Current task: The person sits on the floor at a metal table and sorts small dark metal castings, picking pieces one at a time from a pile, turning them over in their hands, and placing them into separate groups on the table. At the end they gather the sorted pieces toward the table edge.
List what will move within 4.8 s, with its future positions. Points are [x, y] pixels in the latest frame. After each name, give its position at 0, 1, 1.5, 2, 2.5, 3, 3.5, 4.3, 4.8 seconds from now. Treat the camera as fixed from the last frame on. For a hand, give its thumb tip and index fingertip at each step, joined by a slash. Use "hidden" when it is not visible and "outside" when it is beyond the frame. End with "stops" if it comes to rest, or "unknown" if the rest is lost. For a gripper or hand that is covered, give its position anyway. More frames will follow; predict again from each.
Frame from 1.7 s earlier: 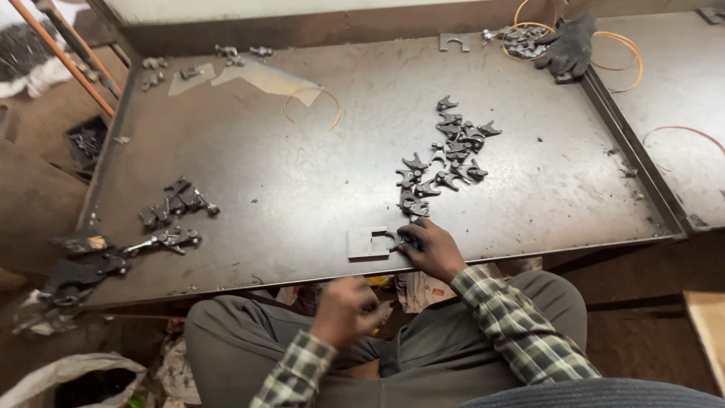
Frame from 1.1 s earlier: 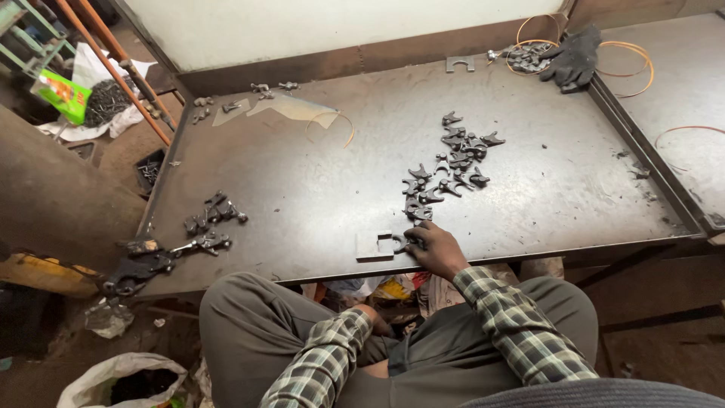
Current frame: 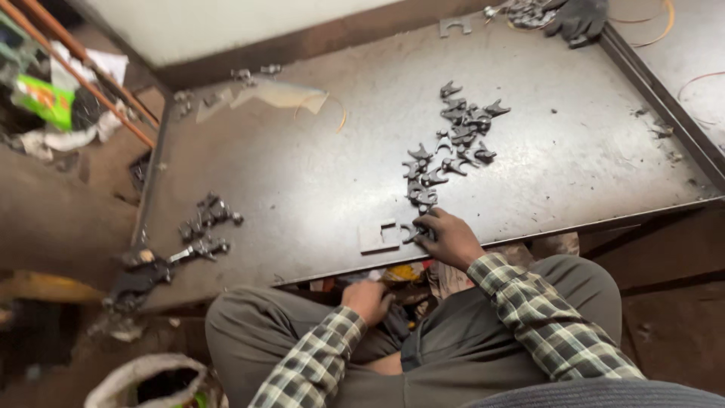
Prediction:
flat notched metal gauge: [376, 237] [385, 244] [388, 243] [389, 242] [391, 242] [388, 242] stops
dark metal fork casting: [417, 232] [423, 239] [468, 214] hidden hidden hidden hidden hidden hidden
dark metal fork casting: [425, 198] [425, 198] [425, 198] [428, 195] [426, 228] [419, 234] [418, 237] hidden hidden
dark metal fork casting: [415, 189] [415, 189] [415, 189] [415, 189] [415, 189] [415, 189] [415, 189] [420, 214] [403, 232]
left hand: [391, 298]/[381, 296] [399, 263]/[386, 229] [403, 265]/[396, 231] stops
right hand: [417, 239]/[417, 224] [424, 244]/[424, 229] [459, 210]/[455, 201] [431, 211]/[429, 197] [432, 236]/[436, 223] [432, 246]/[429, 227] [432, 248]/[425, 230] [450, 232]/[445, 211] [443, 249]/[429, 232]

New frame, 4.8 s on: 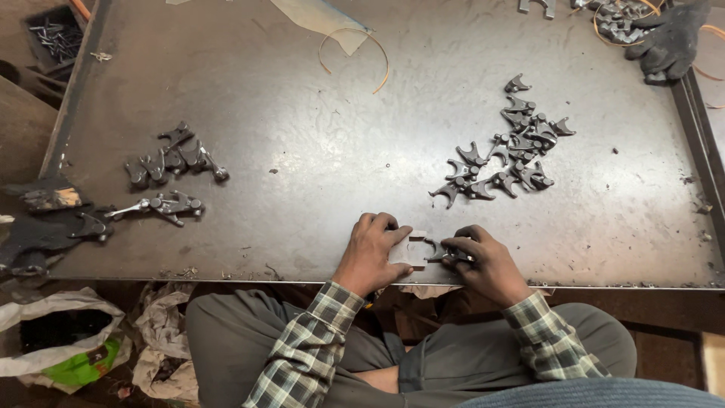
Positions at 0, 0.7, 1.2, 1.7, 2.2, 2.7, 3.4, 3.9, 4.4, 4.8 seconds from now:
flat notched metal gauge: [402, 252] [405, 249] [407, 249] [405, 247] [397, 246] [395, 244] [391, 248] [388, 243] [399, 241] [401, 243]
dark metal fork casting: [441, 252] [500, 222] hidden hidden hidden hidden hidden hidden hidden hidden
dark metal fork casting: [446, 193] [446, 193] [451, 224] [439, 250] [435, 250] [427, 246] [425, 246] [422, 243] [428, 241] [434, 242]
right hand: [453, 262]/[444, 240] [478, 219]/[489, 215] [461, 228]/[456, 211] [446, 256]/[445, 236] [438, 253]/[433, 232] [435, 252]/[432, 231] [450, 273]/[445, 256] outside [428, 249]/[434, 228] [440, 255]/[447, 235]

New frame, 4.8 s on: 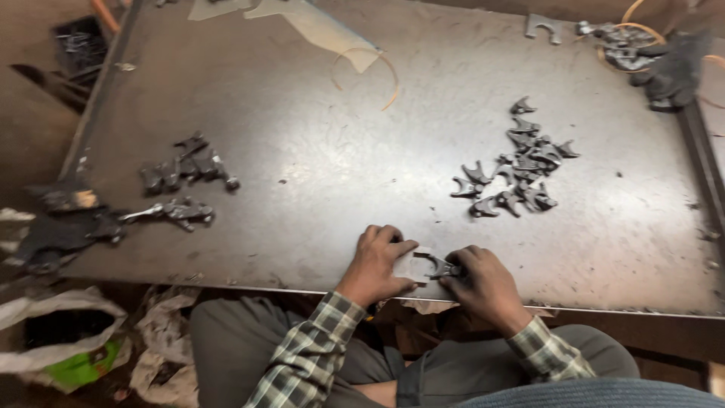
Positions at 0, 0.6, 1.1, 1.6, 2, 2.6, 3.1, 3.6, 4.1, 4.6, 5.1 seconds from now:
dark metal fork casting: [439, 267] [450, 257] [440, 265] [438, 264] [377, 210] [204, 191] stops
dark metal fork casting: hidden hidden hidden hidden hidden [524, 205] [485, 228] [451, 264] [441, 263] hidden hidden
dark metal fork casting: [466, 188] [466, 188] [466, 188] [466, 188] [466, 188] [466, 188] [466, 188] [466, 188] [466, 188] [466, 188] [471, 243]
right hand: [445, 281]/[453, 261] [454, 270]/[456, 246] [450, 275]/[448, 254] [447, 273]/[446, 254] [395, 231]/[389, 197] [515, 209]/[522, 199] [471, 233]/[479, 223] [457, 275]/[456, 253] [446, 269]/[448, 252] [480, 213]/[488, 197] [473, 257]/[477, 234]

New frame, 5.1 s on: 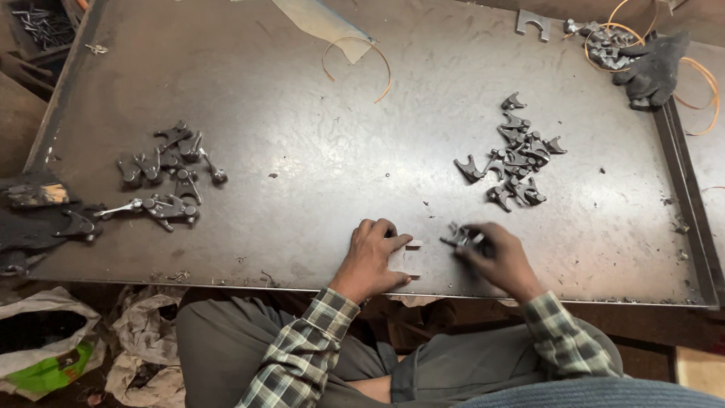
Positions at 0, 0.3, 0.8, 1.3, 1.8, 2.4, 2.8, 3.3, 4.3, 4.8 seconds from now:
dark metal fork casting: [460, 238] [439, 261] [480, 255] hidden hidden hidden hidden hidden hidden hidden
dark metal fork casting: [469, 170] [469, 170] [469, 170] [469, 173] [447, 261] [483, 260] hidden hidden hidden hidden
dark metal fork casting: [500, 196] [500, 196] [500, 196] [500, 196] [500, 196] [500, 196] [497, 198] [467, 251] [492, 288] hidden
right hand: [461, 251]/[465, 229] [439, 271]/[439, 250] [473, 248]/[470, 233] [464, 180]/[476, 176] [451, 270]/[449, 251] [479, 254]/[469, 239] [490, 202]/[496, 182] [478, 254]/[479, 237] [490, 297]/[491, 274] [642, 221]/[689, 196]

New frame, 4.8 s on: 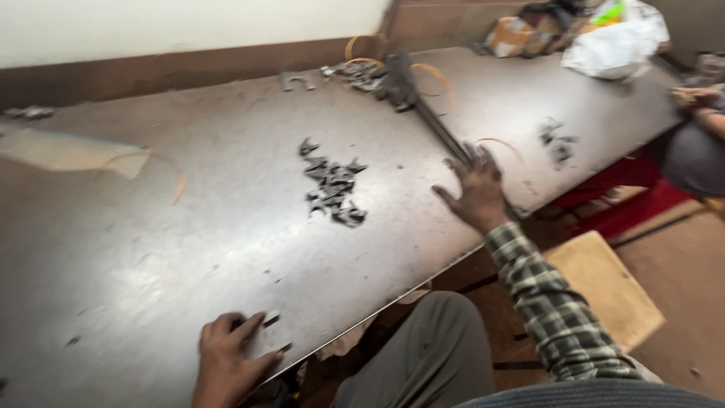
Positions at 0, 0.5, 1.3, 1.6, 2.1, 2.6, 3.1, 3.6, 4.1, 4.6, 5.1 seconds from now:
dark metal fork casting: hidden hidden hidden [323, 253] [314, 298] [308, 307] [303, 307] [302, 308] [301, 309] [301, 310] hidden
left hand: [281, 355]/[262, 313] [284, 363]/[269, 317] [288, 351]/[270, 313] [289, 347]/[271, 310] [291, 345]/[275, 308] [294, 341]/[276, 306] [290, 341]/[275, 304] stops
right hand: [435, 192]/[450, 161] [320, 154]/[327, 136] [301, 238]/[297, 212] [320, 266]/[329, 243] [322, 303]/[316, 286] [315, 312]/[307, 295] [310, 314]/[302, 296] [312, 311]/[303, 295] [308, 312]/[301, 297] [311, 312]/[303, 298] [290, 274]/[291, 248]

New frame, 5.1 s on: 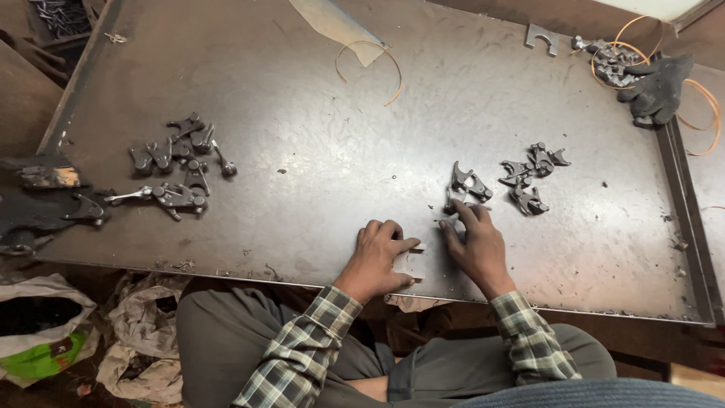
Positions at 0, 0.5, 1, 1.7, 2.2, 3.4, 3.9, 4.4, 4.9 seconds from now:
dark metal fork casting: [457, 202] [452, 260] [433, 263] hidden hidden hidden hidden hidden hidden
dark metal fork casting: [475, 210] [475, 210] [475, 210] [472, 211] [458, 251] [435, 265] [432, 265] [434, 264] hidden
right hand: [444, 225]/[456, 202] [451, 270]/[455, 248] [437, 275]/[439, 250] [461, 216]/[473, 201] [470, 257]/[463, 241] [436, 273]/[443, 254] [432, 274]/[435, 255] [438, 275]/[442, 254] [500, 198]/[506, 192]

